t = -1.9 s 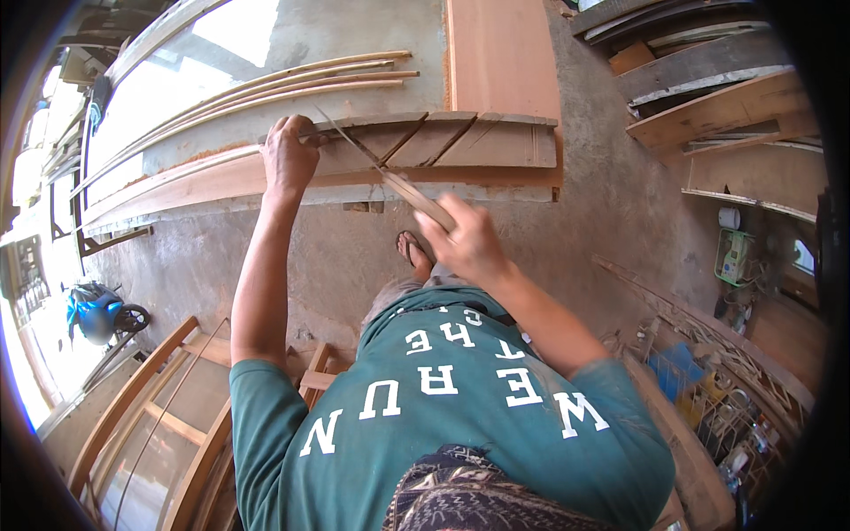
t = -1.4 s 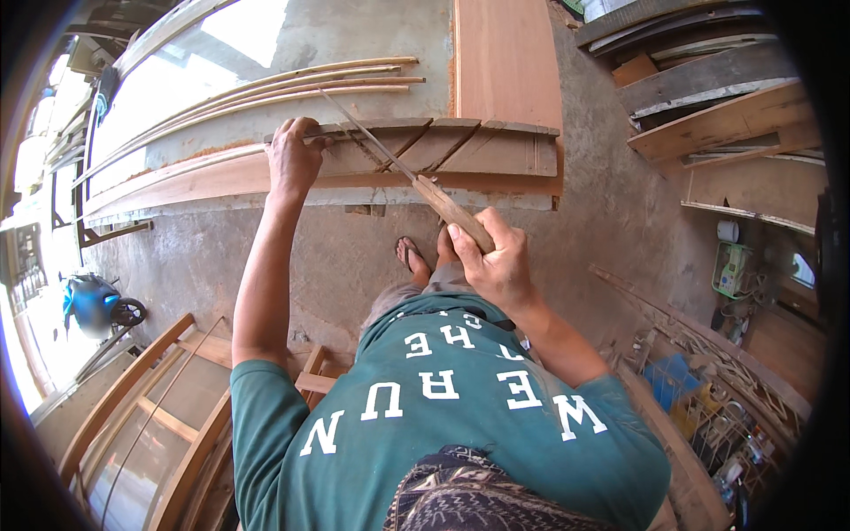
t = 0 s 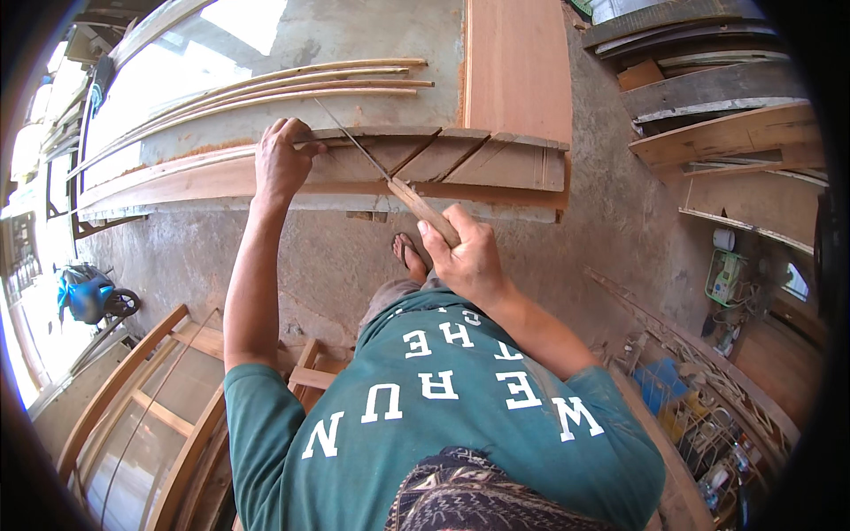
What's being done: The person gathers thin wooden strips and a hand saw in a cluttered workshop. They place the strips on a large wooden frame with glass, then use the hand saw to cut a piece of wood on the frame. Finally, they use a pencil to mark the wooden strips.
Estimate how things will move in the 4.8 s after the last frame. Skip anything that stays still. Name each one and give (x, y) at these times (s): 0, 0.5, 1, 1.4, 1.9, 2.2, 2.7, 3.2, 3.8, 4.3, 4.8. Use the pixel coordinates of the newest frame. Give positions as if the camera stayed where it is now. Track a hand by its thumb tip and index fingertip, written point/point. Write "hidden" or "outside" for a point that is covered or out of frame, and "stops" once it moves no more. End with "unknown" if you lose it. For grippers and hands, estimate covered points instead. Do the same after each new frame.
hand saw with wooden handle: (390, 181) (382, 170) (398, 187) (390, 179) (381, 170) (376, 166) (399, 184) (407, 184) (395, 174) (457, 64) (400, 24)
long thin pale wooden strip: (206, 161) (212, 155) (226, 151) (225, 150) (223, 152) (222, 151) (222, 149) (222, 165) (222, 164) (218, 166) (206, 167)
left hand: (322, 144)/(307, 132) (316, 143)/(304, 132) (310, 149)/(298, 135) (310, 148)/(296, 133) (311, 148)/(299, 135) (312, 145)/(298, 132) (312, 145)/(299, 133) (308, 143)/(295, 132) (311, 143)/(296, 131) (313, 147)/(298, 133) (291, 153)/(273, 125)
right hand: (426, 225)/(444, 236) (413, 213)/(428, 222) (423, 234)/(441, 235) (417, 224)/(433, 228) (411, 216)/(428, 217) (404, 211)/(422, 212) (428, 229)/(450, 233) (440, 229)/(459, 235) (426, 220)/(443, 222) (508, 149)/(495, 139) (414, 70)/(422, 62)

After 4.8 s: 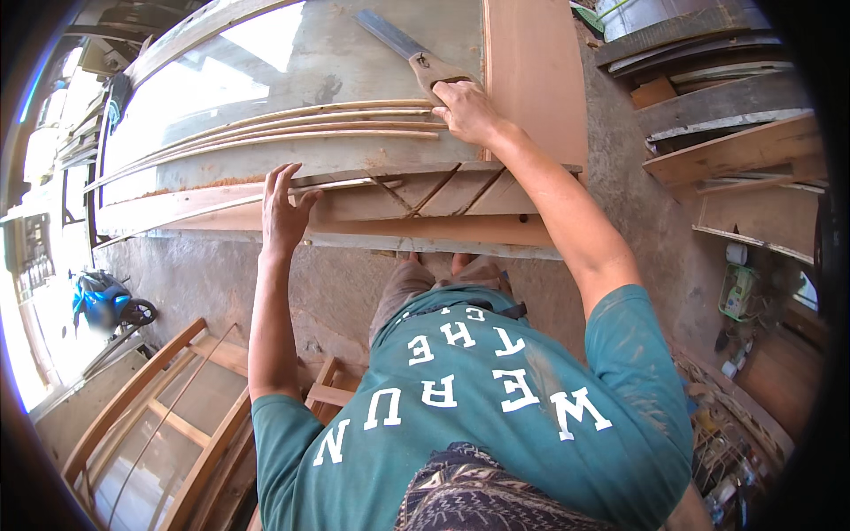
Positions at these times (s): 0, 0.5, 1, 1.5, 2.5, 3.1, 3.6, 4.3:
hand saw with wooden handle: (420, 60) (424, 52) (390, 19) stops
slotted wooden miter box: (436, 191) (436, 191) (436, 191) (436, 201) (449, 68) (457, 70) stops
long thin pale wooden strip: (232, 203) (236, 195) (229, 193) (230, 193) (259, 210) (290, 194) (302, 194) (316, 192)
left hand: (316, 191)/(298, 163) (286, 184)/(279, 179) (288, 165)/(284, 162) (286, 162)/(287, 160) (347, 219)/(343, 217) (350, 206)/(356, 186) (293, 200)/(297, 196) (291, 203)/(294, 194)
right hand: (434, 109)/(442, 101) (433, 102)/(436, 85) (363, 132)/(369, 125) (416, 223)/(395, 158) (427, 78)/(429, 20) (485, 218)/(494, 203) (494, 207)/(496, 205) (497, 211)/(500, 207)

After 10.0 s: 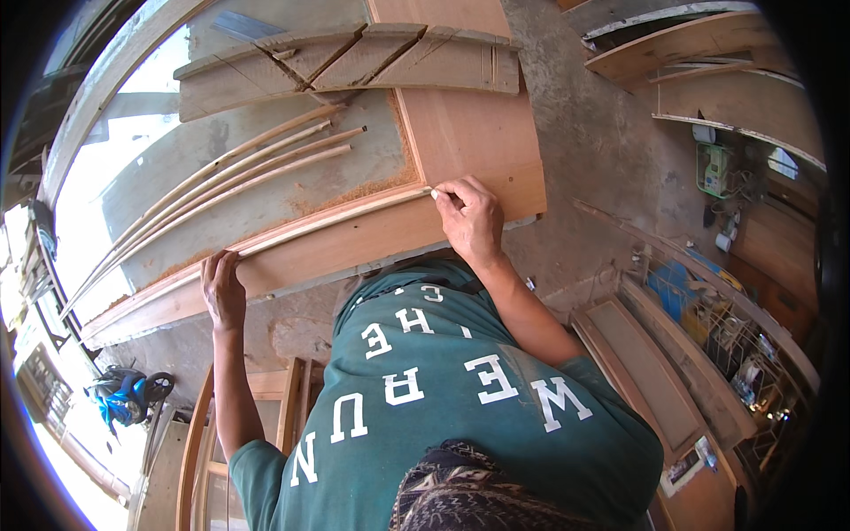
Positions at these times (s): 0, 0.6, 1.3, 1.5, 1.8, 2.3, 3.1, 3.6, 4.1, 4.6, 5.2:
long thin pale wooden strip: (252, 250) (252, 248) (255, 247) (254, 246) (254, 246) (253, 247) (262, 245) (261, 245) (255, 250) (233, 259) (173, 285)
left hand: (232, 260)/(232, 254) (233, 262)/(234, 255) (232, 262)/(234, 255) (232, 261)/(233, 255) (230, 261)/(233, 254) (230, 263)/(232, 253) (289, 245)/(291, 235) (288, 244)/(292, 233) (289, 239)/(293, 231) (293, 239)/(292, 221) (271, 316)/(258, 306)
right hand: (439, 194)/(442, 194) (441, 194)/(442, 193) (442, 196)/(443, 195) (441, 195)/(443, 193) (438, 195)/(441, 194) (436, 194)/(439, 194) (442, 200)/(443, 198) (441, 200)/(444, 198) (440, 194)/(441, 193) (455, 184)/(456, 176) (369, 213)/(362, 203)

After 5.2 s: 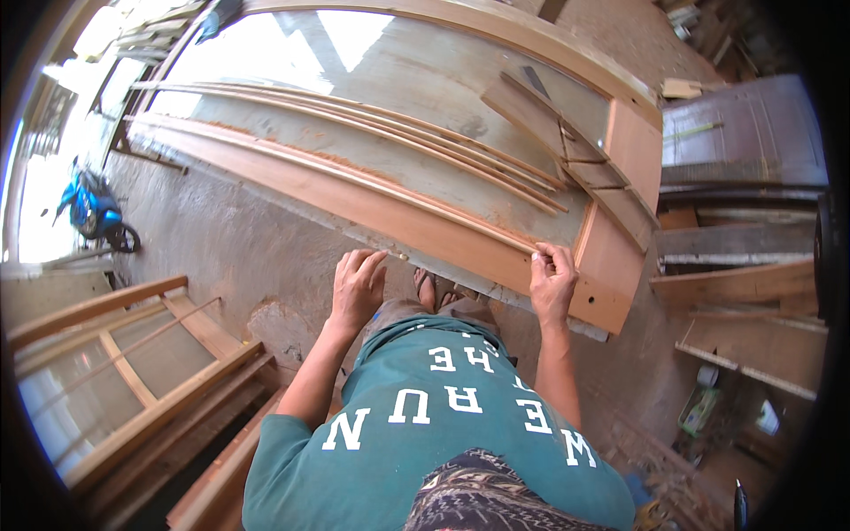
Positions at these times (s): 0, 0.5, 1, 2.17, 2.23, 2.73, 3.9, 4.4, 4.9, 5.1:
long thin pale wooden strip: (332, 169) (345, 148) (345, 148) (285, 165) (284, 163) (267, 168) (273, 174) (261, 154) (383, 171) (383, 171)
black pen: hidden hidden hidden hidden hidden hidden hidden hidden (38, 145) (48, 201)
left hand: (383, 272)/(385, 254) (351, 346)/(344, 339) (301, 340)/(297, 335) (158, 157)/(157, 147) (157, 150)/(157, 138) (160, 131)/(164, 128) (160, 128)/(164, 122) (163, 121)/(163, 112) (171, 152)/(172, 144) (184, 176)/(186, 170)
right hand: (537, 257)/(539, 249) (487, 281)/(487, 273) (359, 232)/(356, 224) (205, 147)/(205, 134) (202, 146)/(201, 133) (203, 141)/(204, 132) (208, 141)/(210, 135) (124, 65)/(128, 54) (36, 149)/(37, 142) (62, 186)/(63, 183)

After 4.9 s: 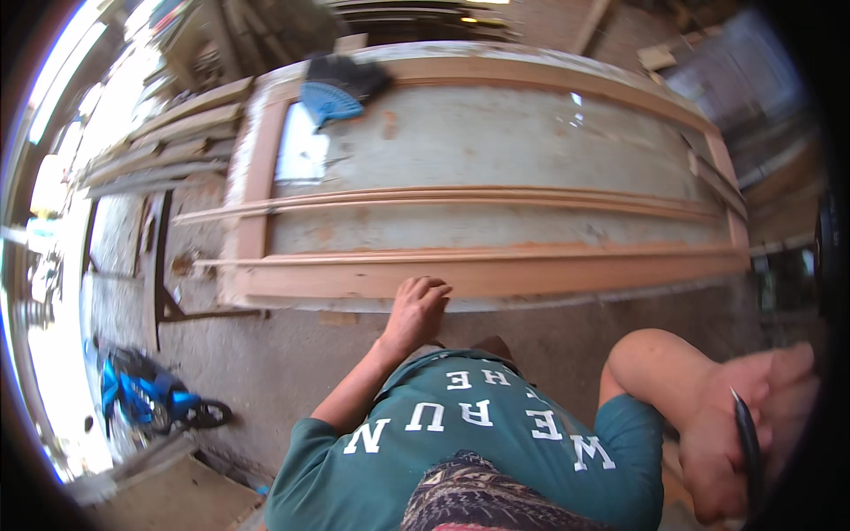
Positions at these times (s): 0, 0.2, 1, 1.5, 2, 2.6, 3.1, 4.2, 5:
long thin pale wooden strip: (458, 258) (458, 258) (458, 258) (458, 258) (686, 257) (693, 256) (688, 259) (672, 256) (672, 256)
long thin wooden strip: (458, 202) (458, 202) (458, 202) (458, 202) (458, 202) (458, 202) (458, 202) (663, 224) (623, 207)
black pen: (749, 449) (745, 426) (689, 384) (717, 318) (733, 272) (727, 254) (726, 256) (726, 230) (719, 216)
left hand: (444, 302)/(450, 289) (510, 324)/(519, 314) (655, 327)/(662, 323) (705, 274)/(709, 269) (712, 259)/(713, 253) (715, 262)/(715, 256) (707, 263)/(709, 257) (680, 245)/(668, 241) (657, 211)/(641, 211)
right hand: (742, 470)/(762, 439) (725, 409)/(734, 396) (680, 389)/(684, 384) (714, 324)/(715, 324) (732, 278)/(732, 277) (728, 263)/(729, 261) (727, 262)/(727, 262) (724, 240)/(723, 236) (718, 223)/(716, 219)

